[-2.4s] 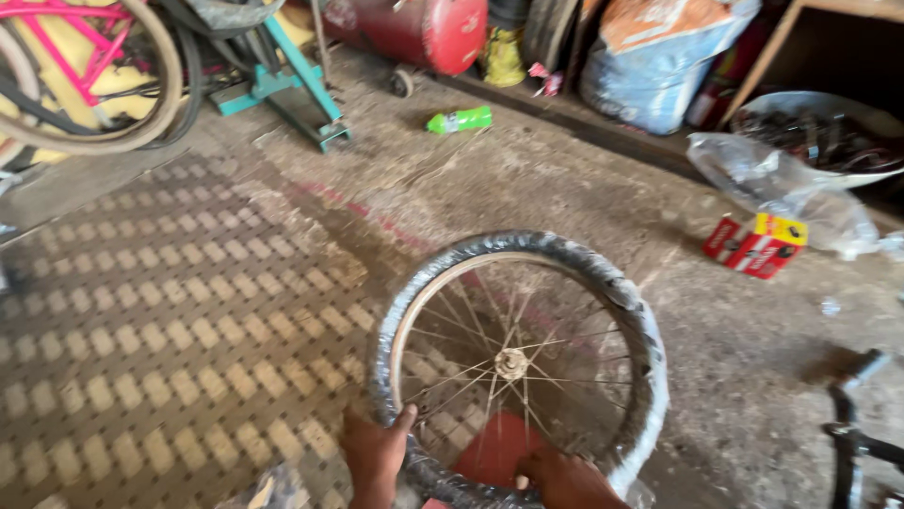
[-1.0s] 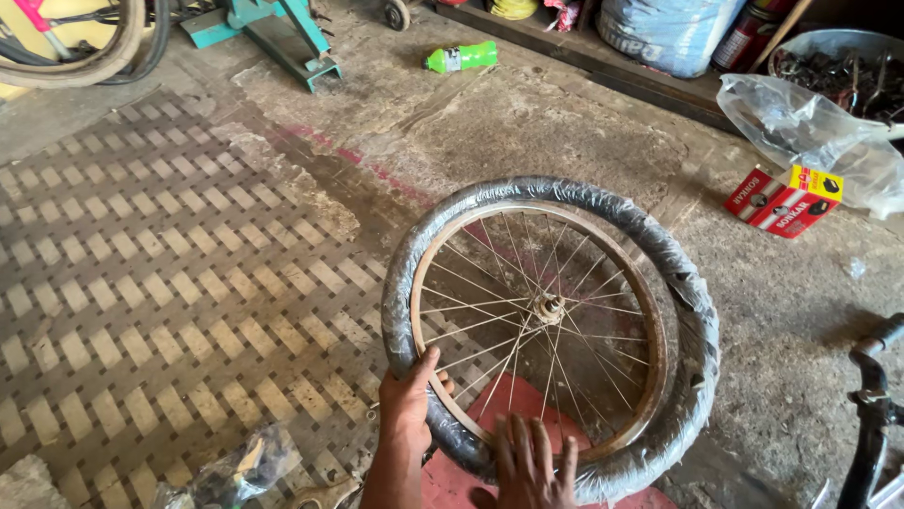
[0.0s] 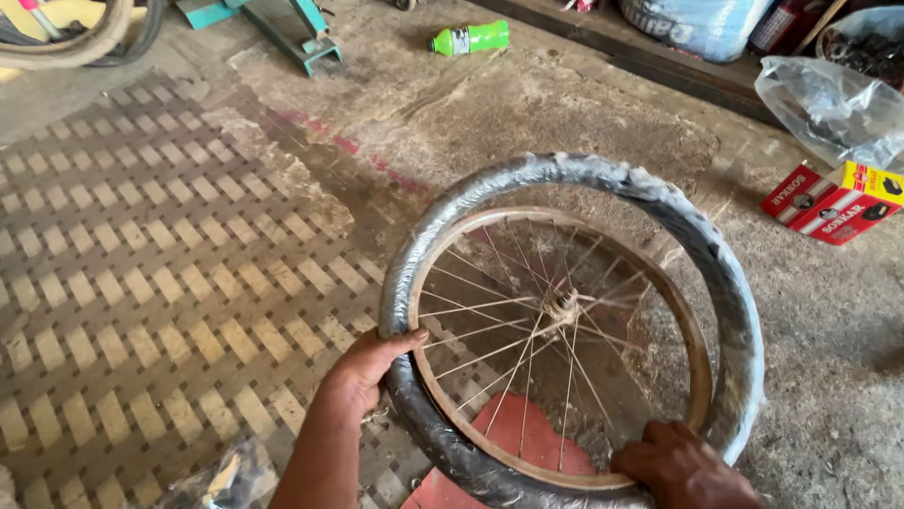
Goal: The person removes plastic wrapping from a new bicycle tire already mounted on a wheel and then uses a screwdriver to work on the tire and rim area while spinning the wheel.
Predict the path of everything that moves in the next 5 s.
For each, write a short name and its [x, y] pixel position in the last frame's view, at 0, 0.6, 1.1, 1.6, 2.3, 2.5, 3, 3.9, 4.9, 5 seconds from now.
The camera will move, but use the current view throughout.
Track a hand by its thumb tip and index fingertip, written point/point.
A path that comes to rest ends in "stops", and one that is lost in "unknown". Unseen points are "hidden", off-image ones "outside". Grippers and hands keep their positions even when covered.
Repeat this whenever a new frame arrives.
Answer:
spoked bicycle wheel with plastic-wrapped tire: [565, 328] [574, 328] [579, 316] [598, 311] [581, 315] [569, 313] [574, 327] [582, 296] [593, 287] [604, 286]
blue-handled screwdriver: hidden hidden hidden hidden hidden outside outside [729, 217] [530, 351] [541, 326]
left hand: [427, 328]/[418, 338] [427, 322]/[418, 326] [448, 324]/[436, 330] [457, 311]/[447, 297] [459, 360]/[451, 364] [484, 380]/[471, 387] [528, 394]/[494, 406] [484, 323]/[437, 291] [478, 295]/[455, 287] [486, 291]/[457, 283]
right hand: [616, 479]/[616, 474] [684, 479]/[671, 449] [589, 446]/[575, 413] [657, 448]/[637, 414] [764, 398]/[753, 342] [836, 503]/[803, 471] outside/[779, 498] [714, 237]/[711, 224] [555, 363]/[539, 367] [559, 333]/[545, 340]

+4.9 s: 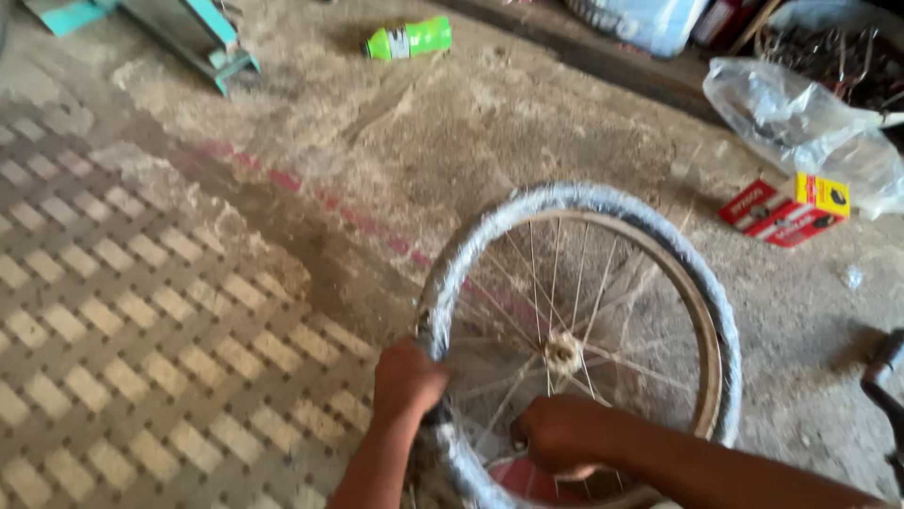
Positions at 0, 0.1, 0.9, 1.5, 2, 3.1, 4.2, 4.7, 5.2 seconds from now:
spoked bicycle wheel with plastic-wrapped tire: [572, 351] [583, 350] [560, 341] [542, 332] [533, 312] [505, 290] [540, 311] [547, 333] [526, 335]
blue-handled screwdriver: [520, 444] [528, 415] [526, 277] [499, 247] [467, 195] [471, 153] [494, 232] [552, 228] [531, 271]
left hand: [450, 373]/[423, 363] [459, 369]/[424, 359] [449, 281]/[439, 261] [435, 269]/[427, 250] [436, 270]/[433, 253] [446, 275]/[428, 267] [436, 252]/[435, 252] [419, 332]/[382, 284] [426, 287]/[405, 253]
right hand: [545, 449]/[527, 449] [546, 415]/[531, 418] [522, 286]/[503, 262] [501, 257]/[484, 241] [467, 220]/[471, 209] [445, 154]/[443, 173] [489, 239]/[481, 239] [550, 235]/[541, 228] [544, 272]/[521, 262]

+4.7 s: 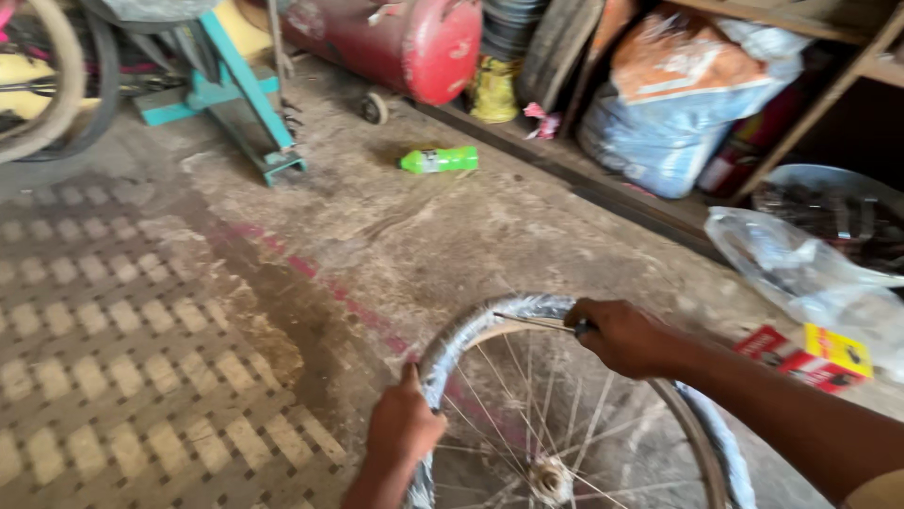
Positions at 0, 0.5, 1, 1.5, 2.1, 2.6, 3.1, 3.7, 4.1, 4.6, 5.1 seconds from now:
spoked bicycle wheel with plastic-wrapped tire: [565, 438] [540, 438] [523, 417] [527, 431] [522, 434] [525, 417] [517, 399] [520, 389] [536, 399] [541, 408] [470, 428]
blue-handled screwdriver: [576, 328] [555, 368] [530, 377] [532, 367] [539, 401] [554, 333] [517, 265] [562, 274] [524, 264] [555, 257] [451, 233]
left hand: [433, 417]/[404, 361] [446, 370]/[430, 333] [428, 369]/[423, 346] [433, 364]/[432, 340] [460, 351]/[461, 348] [448, 361]/[450, 342] [483, 354]/[448, 331] [491, 339]/[467, 322] [485, 344]/[457, 315] [453, 397]/[417, 361] [393, 321]/[406, 334]
right hand: [574, 335]/[566, 327] [565, 372]/[544, 358] [531, 369]/[514, 353] [530, 374]/[512, 337] [541, 422]/[540, 377] [546, 338]/[543, 315] [491, 219]/[503, 233] [524, 269]/[525, 285] [515, 281]/[522, 290] [534, 275]/[549, 279] [435, 246]/[438, 207]

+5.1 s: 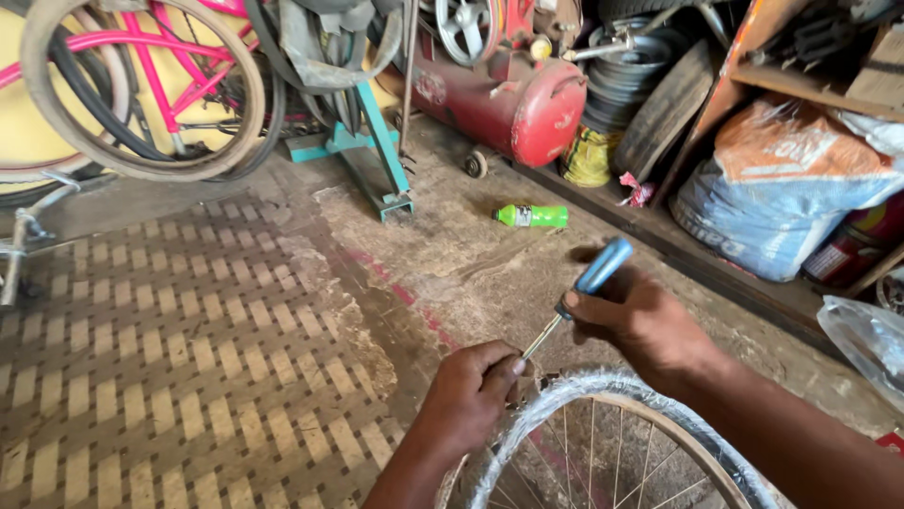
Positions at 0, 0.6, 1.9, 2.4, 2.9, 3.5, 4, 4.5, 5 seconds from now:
spoked bicycle wheel with plastic-wrapped tire: [593, 460] [593, 460] [627, 440] [597, 451] [592, 460] [599, 465] [577, 477] outside outside
blue-handled screwdriver: [579, 291] [574, 353] [591, 425] [549, 362] [582, 396] [605, 377] [607, 368] [572, 401] [525, 444]
left hand: [520, 360]/[527, 375] [518, 363]/[515, 377] [523, 412]/[521, 399] [510, 414]/[504, 402] [507, 414]/[505, 398] [495, 440]/[473, 423] outside/[431, 450] [453, 469]/[435, 415] [395, 488]/[398, 442]
right hand: [567, 301]/[565, 267] [587, 349]/[579, 345] [585, 422]/[577, 405] [557, 369]/[545, 367] [590, 409]/[596, 413] [585, 391]/[598, 392] [597, 388]/[609, 381] [705, 417]/[713, 417] [527, 477]/[524, 481]

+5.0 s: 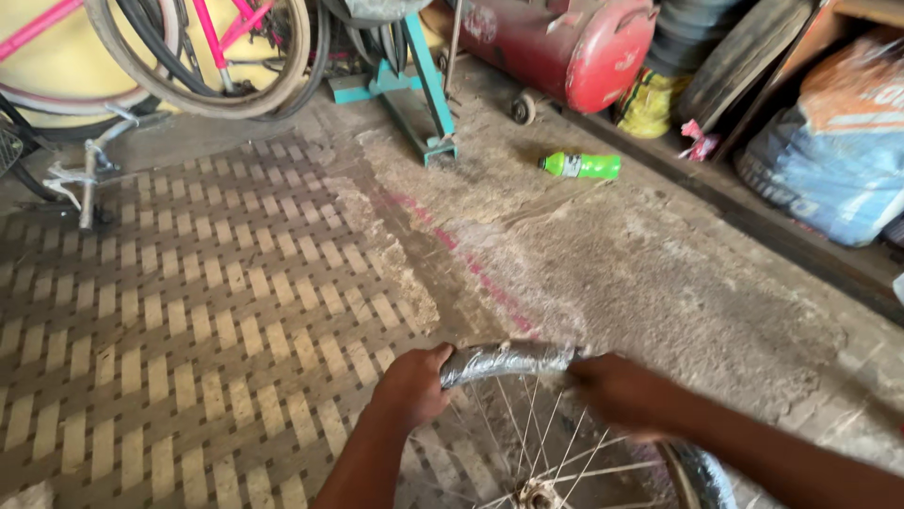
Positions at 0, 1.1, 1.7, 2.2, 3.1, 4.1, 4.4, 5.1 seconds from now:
spoked bicycle wheel with plastic-wrapped tire: [544, 445] [526, 411] [525, 409] [515, 411] [498, 400] [544, 431] [550, 429] [547, 419]
blue-handled screwdriver: [576, 359] [426, 418] [424, 398] [525, 317] [524, 302] [646, 361] [579, 319] [486, 391]
left hand: [453, 388]/[455, 350] [391, 455]/[372, 444] [401, 448]/[396, 437] [435, 401]/[408, 385] [432, 382]/[420, 368] [437, 414]/[412, 391] [433, 408]/[432, 389] [444, 401]/[436, 369]
right hand: [578, 386]/[573, 392] [431, 418]/[426, 422] [446, 405]/[448, 406] [483, 387]/[481, 322] [493, 352]/[497, 342] [583, 401]/[578, 359] [564, 330]/[572, 335] [481, 396]/[485, 407]

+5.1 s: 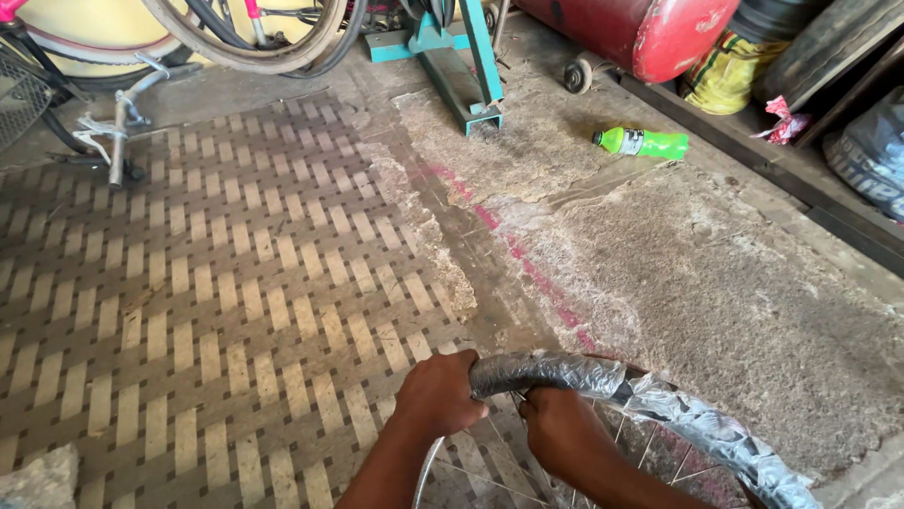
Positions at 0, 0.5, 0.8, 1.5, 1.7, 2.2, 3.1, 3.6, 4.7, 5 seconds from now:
spoked bicycle wheel with plastic-wrapped tire: [600, 445] [607, 440] [599, 442] [538, 426] [529, 417] [578, 424] [595, 425] [592, 428] [602, 430] [602, 430]
blue-handled screwdriver: [528, 403] [544, 417] [558, 432] [508, 292] [494, 314] [536, 326] [519, 383] [538, 366] [621, 210] [637, 196]
left hand: [482, 412]/[473, 373] [481, 421]/[489, 361] [478, 418]/[491, 362] [491, 404]/[478, 371] [492, 399]/[482, 385] [491, 393]/[480, 374] [488, 399]/[476, 357] [505, 396]/[498, 360] [560, 239]/[567, 224] [524, 207]/[547, 204]
right hand: [522, 408]/[525, 420] [534, 421]/[531, 398] [568, 451]/[558, 415] [479, 272]/[480, 274] [458, 267]/[467, 271] [500, 305]/[498, 325] [488, 372]/[491, 375] [522, 368]/[526, 378] [591, 231]/[594, 212] [617, 195]/[608, 198]

